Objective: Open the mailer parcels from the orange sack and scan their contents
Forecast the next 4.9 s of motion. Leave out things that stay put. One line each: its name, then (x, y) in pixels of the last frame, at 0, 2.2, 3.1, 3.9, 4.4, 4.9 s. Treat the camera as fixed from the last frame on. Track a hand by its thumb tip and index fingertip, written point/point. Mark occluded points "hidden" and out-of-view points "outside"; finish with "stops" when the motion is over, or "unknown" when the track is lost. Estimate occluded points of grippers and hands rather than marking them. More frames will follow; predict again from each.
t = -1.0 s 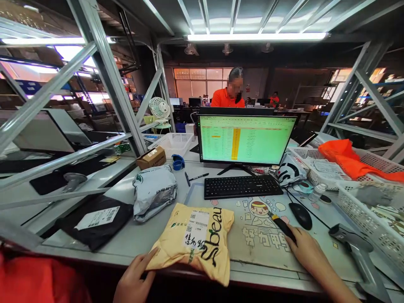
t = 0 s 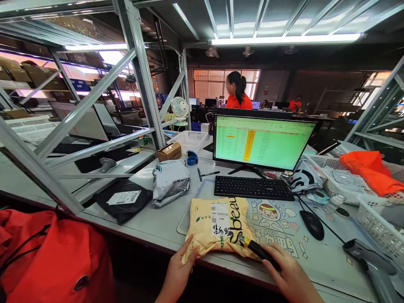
black and yellow utility knife: (259, 251) (289, 229) hidden (302, 244) stops
yellow mailer with black lettering: (218, 226) (195, 213) (238, 237) stops
left hand: (198, 247)/(192, 236) (184, 234)/(185, 221) (221, 193)/(224, 193) (232, 193)/(231, 185) stops
right hand: (265, 260)/(259, 247) (289, 226)/(285, 221) (270, 192)/(270, 188) (236, 187)/(240, 183) (238, 186)/(239, 185) (247, 181)/(253, 179)

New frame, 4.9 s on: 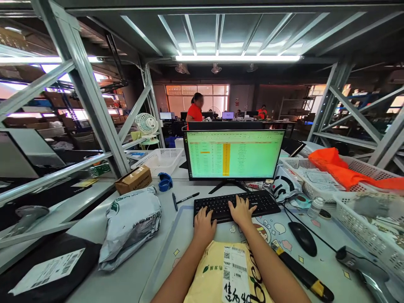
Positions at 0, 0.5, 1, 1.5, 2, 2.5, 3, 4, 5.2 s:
right hand: (231, 201)/(237, 196) (231, 202)/(238, 196) (232, 201)/(235, 194) (225, 209)/(225, 203) (219, 209)/(223, 204) (222, 206)/(223, 211) (232, 201)/(239, 197) stops

